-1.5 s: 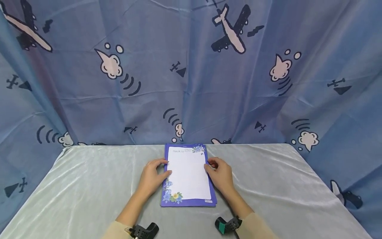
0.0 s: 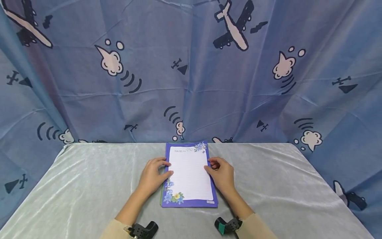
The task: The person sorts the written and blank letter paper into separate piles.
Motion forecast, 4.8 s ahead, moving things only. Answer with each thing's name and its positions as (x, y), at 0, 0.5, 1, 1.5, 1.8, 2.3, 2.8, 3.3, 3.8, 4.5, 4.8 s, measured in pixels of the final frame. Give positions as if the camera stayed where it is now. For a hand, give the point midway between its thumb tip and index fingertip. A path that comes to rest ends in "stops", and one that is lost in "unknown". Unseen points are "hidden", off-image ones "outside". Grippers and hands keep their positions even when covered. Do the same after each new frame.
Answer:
purple-bordered written letter paper: (189, 173) (189, 174) (190, 173) (190, 173) (189, 173) (191, 169) (191, 168) (191, 168) (196, 166) (216, 161) (228, 160)
right hand: (213, 163) (213, 163) (215, 162) (213, 162) (213, 162) (218, 160) (217, 159) (218, 158) (224, 150) (240, 147) (248, 146)

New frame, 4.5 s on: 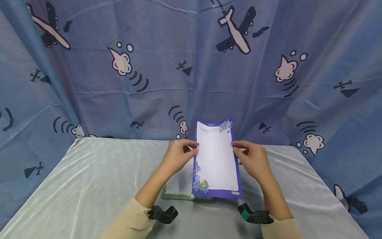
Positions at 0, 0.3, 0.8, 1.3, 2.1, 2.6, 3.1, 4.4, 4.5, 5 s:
purple-bordered written letter paper: (215, 159) (227, 158) (234, 159) (235, 163) (234, 171) stops
green-bordered blank letter paper: (184, 177) (184, 177) (184, 177) (184, 177) (184, 177) (184, 177) (184, 177) (184, 177) (184, 177) (188, 168)
left hand: (205, 149) (218, 147) (225, 151) (224, 156) (221, 165) (222, 166) (221, 166) (179, 161) stops
right hand: (239, 146) (247, 145) (254, 147) (254, 150) (256, 161) (256, 163) (255, 163) (255, 163) (255, 163) (241, 156)

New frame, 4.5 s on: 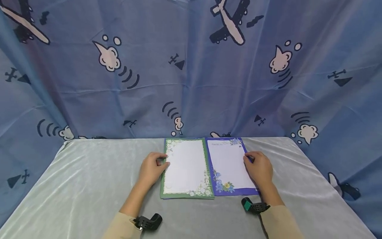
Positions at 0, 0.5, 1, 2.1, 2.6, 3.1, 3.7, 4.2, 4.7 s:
green-bordered blank letter paper: (186, 167) (187, 167) (187, 166) (185, 163) (185, 162) (185, 163) (180, 161) (165, 153) (146, 150)
left hand: (176, 159) (175, 160) (175, 161) (173, 157) (173, 156) (173, 156) (171, 149) (159, 141) (141, 138)
right hand: (252, 156) (239, 150) (214, 156) (211, 162) (211, 160) (211, 157) (205, 150) (187, 139) (170, 136)

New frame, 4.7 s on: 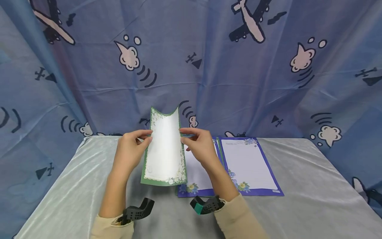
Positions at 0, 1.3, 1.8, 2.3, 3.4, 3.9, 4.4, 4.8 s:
green-bordered blank letter paper: (165, 148) (153, 162) (153, 165) stops
left hand: (159, 136) (144, 148) (142, 153) (142, 158) (151, 151) (177, 155) (190, 158) (190, 158)
right hand: (187, 135) (179, 152) (178, 158) (178, 159) (180, 153) (201, 154) (224, 155) (226, 156)

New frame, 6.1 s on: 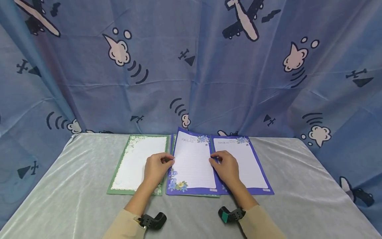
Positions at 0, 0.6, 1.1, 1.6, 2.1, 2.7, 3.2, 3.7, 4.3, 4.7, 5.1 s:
purple-bordered written letter paper: (193, 163) (192, 164) (193, 160) (192, 157) (193, 154) (205, 149) (228, 147) (247, 145) (243, 153) (240, 161) (238, 164)
left hand: (181, 159) (180, 157) (180, 154) (178, 152) (177, 149) (195, 145) (223, 142) (233, 143) (228, 147) (227, 154) (227, 159)
right hand: (217, 157) (217, 157) (218, 156) (219, 152) (220, 146) (230, 137) (245, 130) (269, 127) (265, 136) (262, 146) (259, 151)

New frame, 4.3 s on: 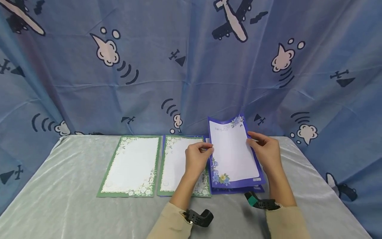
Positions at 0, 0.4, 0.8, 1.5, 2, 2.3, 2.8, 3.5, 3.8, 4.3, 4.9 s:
purple-bordered written letter paper: (233, 152) (231, 160) (229, 163) stops
left hand: (219, 147) (219, 154) (219, 159) (217, 160) (218, 158) (203, 154) (175, 157) (174, 160) stops
right hand: (255, 135) (252, 145) (249, 150) (250, 153) (250, 152) (250, 153) (250, 153) (245, 153) (234, 148) (208, 156) (206, 160)

